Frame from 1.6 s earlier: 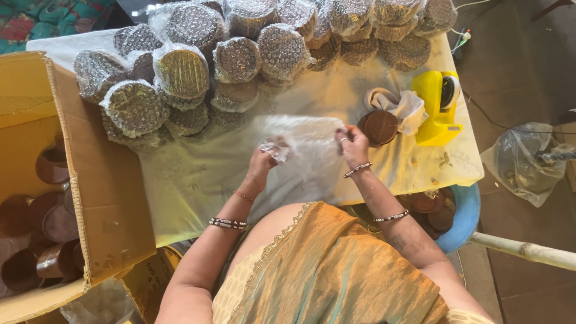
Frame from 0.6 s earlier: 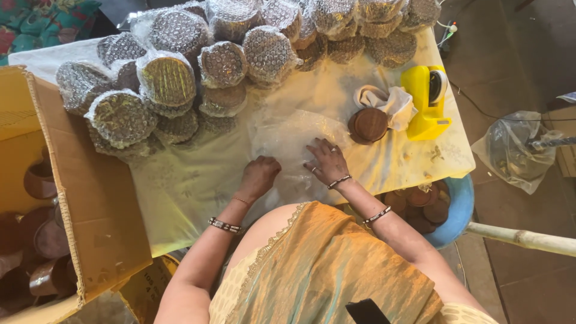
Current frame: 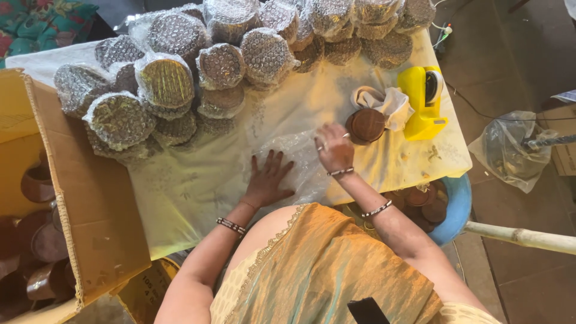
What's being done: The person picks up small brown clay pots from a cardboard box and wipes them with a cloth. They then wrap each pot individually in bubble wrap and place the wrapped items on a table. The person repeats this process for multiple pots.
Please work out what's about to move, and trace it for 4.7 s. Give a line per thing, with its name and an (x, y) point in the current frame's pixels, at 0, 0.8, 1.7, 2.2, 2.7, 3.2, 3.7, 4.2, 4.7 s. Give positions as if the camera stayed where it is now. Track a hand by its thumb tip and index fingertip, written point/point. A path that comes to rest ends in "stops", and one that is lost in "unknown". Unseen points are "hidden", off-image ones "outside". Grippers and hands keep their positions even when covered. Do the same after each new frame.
clear bubble wrap sheet: (295, 164) (294, 154) (288, 170) (279, 171) (283, 162) (290, 160) stops
left hand: (292, 193)/(291, 162) (292, 192)/(294, 167) (260, 166)/(263, 154) (241, 152)/(238, 148) (278, 155)/(270, 141) (284, 151)/(279, 152) (287, 147)/(283, 149) (282, 139)/(275, 135) (285, 140)/(275, 126)
right hand: (313, 139)/(316, 133) (328, 112)/(336, 98) (313, 174)/(316, 151) (314, 167)/(318, 149) (291, 141)/(290, 134) (296, 130)/(298, 126) (303, 124)/(300, 123) (291, 133)/(294, 129) (297, 135)/(298, 128)

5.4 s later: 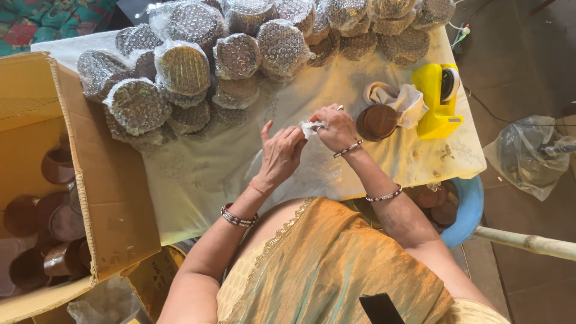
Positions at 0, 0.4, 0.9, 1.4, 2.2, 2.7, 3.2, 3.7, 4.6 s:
clear bubble wrap sheet: (304, 155) (302, 154) (299, 158) (300, 158) (297, 158) (300, 158) (289, 150) (271, 145) (290, 145)
left hand: (303, 140)/(303, 138) (297, 137)/(282, 117) (310, 141)/(296, 128) (303, 136)/(301, 135) (303, 139)/(296, 124) (301, 141)/(298, 136) (252, 117)/(253, 117) (211, 125)/(211, 124) (287, 198)/(291, 164)
right hand: (315, 124)/(312, 122) (309, 131)/(312, 124) (309, 131)/(307, 126) (310, 131)/(313, 133) (312, 125)/(312, 134) (315, 131)/(311, 135) (317, 122)/(325, 111) (323, 165)/(316, 147) (343, 177)/(336, 149)

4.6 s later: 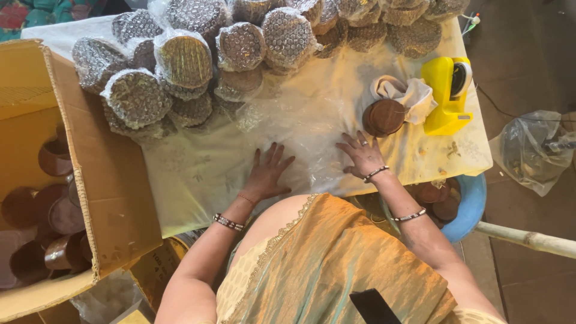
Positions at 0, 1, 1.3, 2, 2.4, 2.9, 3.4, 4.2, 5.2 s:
clear bubble wrap sheet: (292, 140) (295, 142) (300, 140) (298, 140) (297, 141) (298, 142) (296, 142) (308, 145) (302, 145)
small brown clay pot: (383, 118) (383, 118) (383, 118) (383, 118) (383, 118) (383, 118) (383, 118) (383, 118) (372, 113)
left hand: (288, 193)/(293, 158) (302, 158)/(302, 156) (293, 162)/(290, 137) (300, 186)/(299, 157) (299, 187)/(298, 156) (299, 185)/(299, 155) (302, 191)/(296, 153) (305, 189)/(305, 153) (304, 191)/(305, 154)
right hand: (346, 172)/(339, 144) (306, 157)/(308, 129) (315, 168)/(315, 146) (341, 120)/(344, 111) (330, 108)/(337, 89) (343, 149)/(328, 134) (298, 178)/(289, 149) (356, 135)/(358, 131) (376, 117)/(375, 119)

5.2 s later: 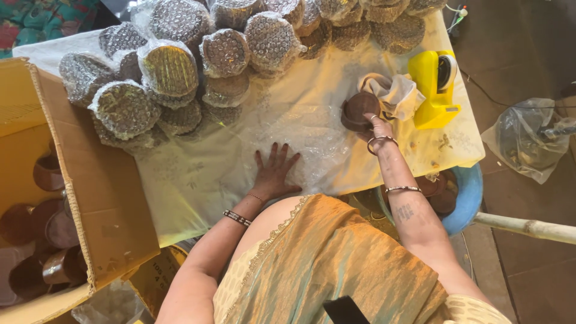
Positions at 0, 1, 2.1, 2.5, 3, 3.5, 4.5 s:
small brown clay pot: (361, 110) (315, 127) (292, 147) (294, 143) (292, 148) stops
left hand: (299, 191)/(297, 155) (293, 193)/(294, 173) (265, 151)/(264, 142) (273, 153)/(274, 146) (271, 151)/(272, 146) (278, 153)/(274, 145) (252, 121)/(239, 126)
right hand: (366, 114)/(365, 115) (317, 132)/(331, 116) (291, 166)/(295, 132) (294, 157)/(305, 125) (291, 169)/(296, 134) (290, 172)/(288, 136) (290, 172)/(292, 138)

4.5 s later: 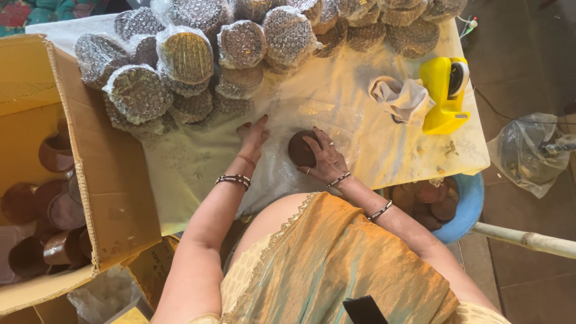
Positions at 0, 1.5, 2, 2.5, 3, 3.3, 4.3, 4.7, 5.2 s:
clear bubble wrap sheet: (304, 144) (306, 143) (306, 143) (306, 143) (308, 142) (316, 138) (323, 142) stops
small brown clay pot: (305, 148) (331, 130) (314, 142) (307, 147) (307, 146) (308, 147) (311, 142) stops
left hand: (265, 117)/(251, 121) (309, 166)/(309, 133) (299, 162)/(290, 121) (273, 139)/(273, 119) (278, 118)/(277, 121) (307, 136)/(309, 136) (309, 172)/(320, 152) stops
right hand: (301, 171)/(306, 137) (333, 136)/(342, 118) (312, 158)/(321, 127) (307, 170)/(305, 138) (307, 171)/(307, 138) (307, 168)/(320, 134) (340, 174)/(338, 167) (344, 155)/(342, 150) (350, 157)/(352, 159)

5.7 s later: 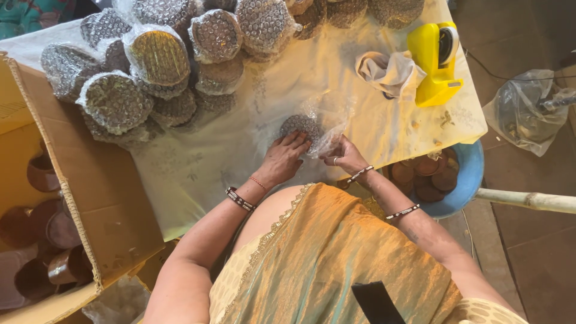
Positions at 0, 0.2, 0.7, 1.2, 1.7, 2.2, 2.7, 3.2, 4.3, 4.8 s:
clear bubble wrap sheet: (315, 129) (314, 130) (311, 129) (299, 129) (301, 130) (302, 131) (300, 131) (298, 129) (301, 129) (302, 129)
left hand: (299, 164)/(308, 142) (299, 163)/(307, 142) (305, 161)/(306, 142) (304, 173)/(302, 150) (292, 149)/(295, 142) (291, 137)/(289, 131) (283, 126)/(280, 123) (294, 137)/(295, 133) (308, 121)/(305, 117) (306, 117)/(303, 111)
right hand: (326, 159)/(325, 143) (328, 158)/(327, 155) (315, 150)/(319, 152) (297, 133)/(299, 129) (306, 129)/(305, 129) (305, 130)/(304, 131) (303, 131)/(302, 123) (295, 143)/(293, 135) (300, 152)/(302, 136) (305, 153)/(296, 141)

